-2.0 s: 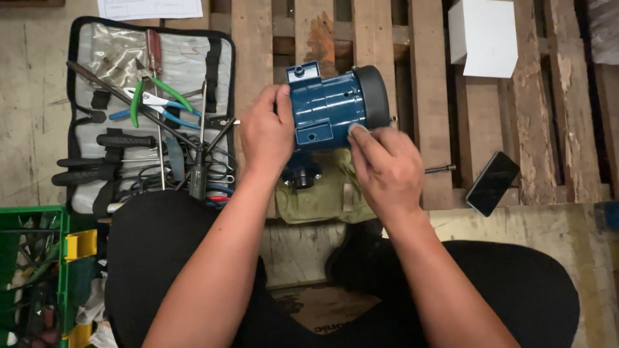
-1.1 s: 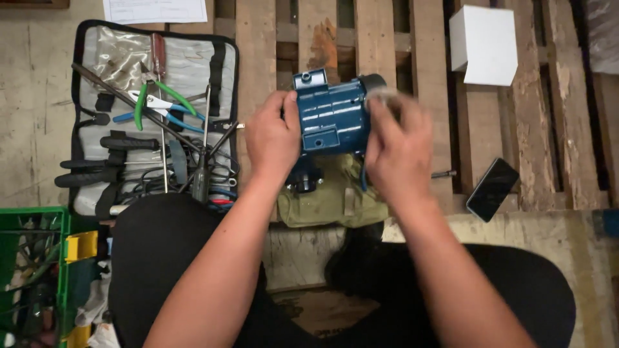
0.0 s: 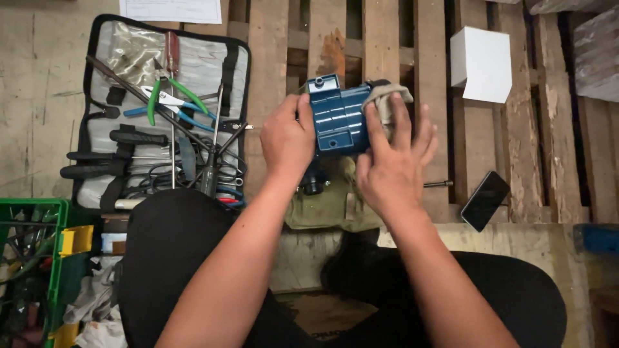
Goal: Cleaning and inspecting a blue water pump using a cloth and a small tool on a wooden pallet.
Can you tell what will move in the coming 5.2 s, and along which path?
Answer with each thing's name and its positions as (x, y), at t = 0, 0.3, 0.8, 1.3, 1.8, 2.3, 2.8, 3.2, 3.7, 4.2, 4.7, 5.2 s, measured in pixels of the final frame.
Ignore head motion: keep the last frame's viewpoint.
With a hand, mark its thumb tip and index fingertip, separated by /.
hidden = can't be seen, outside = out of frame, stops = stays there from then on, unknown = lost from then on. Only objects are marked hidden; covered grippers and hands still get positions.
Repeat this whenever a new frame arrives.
blue water pump: (341, 123) (334, 122) (333, 120) (344, 128) (353, 136) (354, 161) (393, 183) (381, 190) (358, 169) (327, 164) (323, 162) (331, 155)
beige cloth rag: (387, 100) (386, 99) (361, 141) (383, 144) (399, 140) (405, 157) (456, 235) (457, 216) (408, 202) (382, 180) (374, 178) (380, 157)
round black pump cap: hidden hidden hidden hidden hidden hidden hidden (340, 156) (325, 171) (298, 196) (297, 185) (306, 172)
left hand: (305, 97)/(307, 111) (300, 97)/(302, 112) (302, 98)/(305, 110) (315, 101)/(318, 108) (316, 99)/(309, 121) (314, 143)/(315, 141) (340, 226)/(340, 157) (303, 157)/(348, 122) (321, 136)/(339, 119) (283, 135)/(304, 129) (290, 129)/(313, 128) (289, 131)/(303, 135)
right hand: (369, 154)/(367, 107) (364, 160)/(349, 115) (354, 90)/(353, 97) (398, 91)/(393, 90) (408, 94)/(373, 119) (418, 103)/(380, 119) (459, 148)/(426, 149) (443, 133)/(416, 142) (406, 149)/(388, 158) (384, 146)/(384, 145) (377, 147)/(373, 139) (408, 123)/(391, 122)

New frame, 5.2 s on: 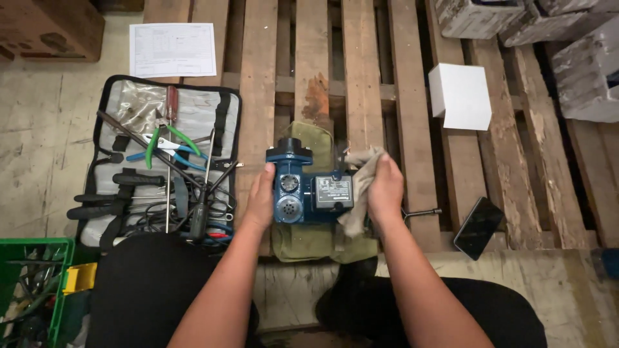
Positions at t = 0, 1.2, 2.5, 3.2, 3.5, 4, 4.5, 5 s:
blue water pump: (311, 191) (296, 191) (315, 191) (308, 192) (298, 185) (317, 190) (314, 192) (319, 196)
beige cloth rag: (360, 191) (325, 197) hidden (347, 212) (295, 181) (304, 269) (312, 240) (327, 283)
left hand: (270, 171)/(286, 173) (295, 180)/(261, 158) (304, 200)/(273, 161) (315, 223)/(268, 166) (295, 230)/(270, 176) (292, 228)/(271, 175) (294, 232)/(270, 177) (306, 216)/(295, 210)
right hand: (382, 159)/(368, 158) (338, 233)/(329, 200) (360, 201)/(352, 168) (362, 204)/(361, 190) (284, 206)/(300, 174) (315, 239)/(314, 243) (312, 258)/(299, 239) (327, 280)/(325, 272)

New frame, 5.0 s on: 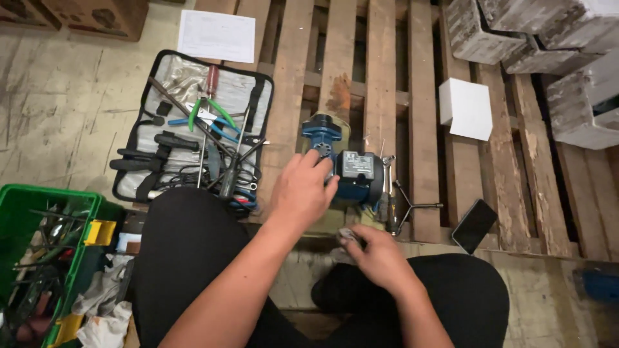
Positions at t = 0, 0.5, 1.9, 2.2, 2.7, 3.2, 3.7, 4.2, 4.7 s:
left hand: (335, 180)/(326, 173) (328, 185)/(330, 170) (327, 192)/(333, 180) (337, 189)/(332, 179) (331, 180)/(333, 169) (326, 183)/(327, 159) (320, 183)/(322, 167) (321, 183)/(325, 164) (325, 176)/(327, 171)

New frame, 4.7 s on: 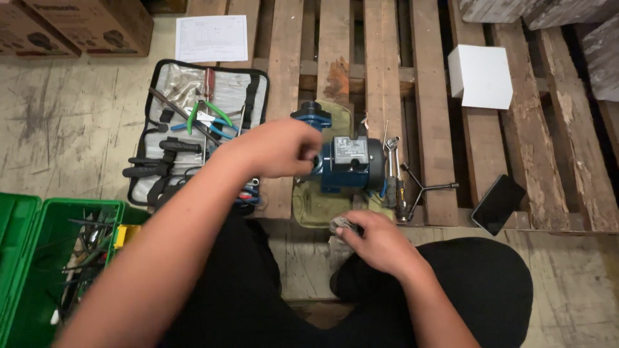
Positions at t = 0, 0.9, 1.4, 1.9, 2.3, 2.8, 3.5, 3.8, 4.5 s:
blue water pump: (336, 157) (323, 146) stops
beige cloth rag: (339, 235) (327, 162) (312, 170) (310, 165) (321, 174) (331, 200) (325, 192) (320, 185) (309, 169)
round black pump cap: (315, 160) (290, 138) (290, 135) (289, 134) (291, 135) (292, 135) (290, 133) hidden hidden
left hand: (306, 164)/(309, 159) (304, 125)/(297, 128) (302, 124)/(294, 127) stops
right hand: (337, 231)/(337, 226) (310, 183)/(313, 173) (314, 183)/(312, 168) (317, 180)/(314, 169) (316, 184)/(326, 179) (310, 187)/(324, 181) (305, 188)/(320, 185) (319, 182)/(328, 176) (298, 188)/(306, 185)

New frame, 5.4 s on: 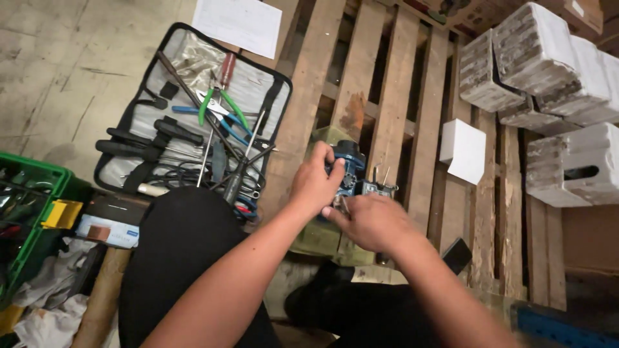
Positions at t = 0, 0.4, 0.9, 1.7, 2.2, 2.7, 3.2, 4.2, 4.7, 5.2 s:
beige cloth rag: (342, 204) (341, 202) (342, 205) (338, 207) (343, 205) (411, 184) (344, 202) (375, 231) (396, 224) (393, 231)
round black pump cap: hidden hidden hidden hidden hidden hidden hidden (330, 167) (343, 202) (344, 205)
left hand: (345, 162)/(332, 160) (343, 162)/(332, 161) (343, 162)/(332, 161) (343, 164)/(331, 162) (343, 163)/(331, 161) (342, 164)/(330, 162) (342, 163)/(330, 161) (340, 167)/(331, 160) (345, 211)/(346, 192) (347, 221)/(354, 190)
right hand: (326, 215)/(350, 226) (332, 223)/(350, 219) (321, 217)/(339, 231) (320, 226)/(353, 246) (327, 214)/(348, 241) (424, 186)/(427, 178) (330, 217)/(343, 219) (417, 230)/(402, 224) (403, 219)/(396, 241) (405, 224)/(401, 251)

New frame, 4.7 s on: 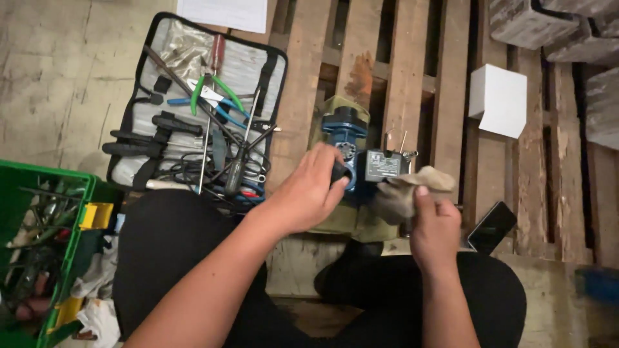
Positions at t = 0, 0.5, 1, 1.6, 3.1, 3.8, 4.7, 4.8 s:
beige cloth rag: (408, 191) (406, 200) (408, 199) (408, 201) (416, 202) (416, 202) (377, 197) (379, 198)
left hand: (343, 183)/(343, 162) (348, 194)/(352, 160) (354, 195)/(349, 168) (359, 194)/(347, 166) (346, 189)/(354, 180) (343, 187)/(348, 183) (359, 194)/(354, 185) (362, 196)/(355, 188)
right hand: (416, 185)/(411, 211) (419, 191)/(417, 220) (423, 188)/(412, 210) (418, 194)/(408, 212) (426, 192)/(418, 211) (430, 194)/(419, 211) (363, 207)/(372, 201) (367, 205)/(371, 201)

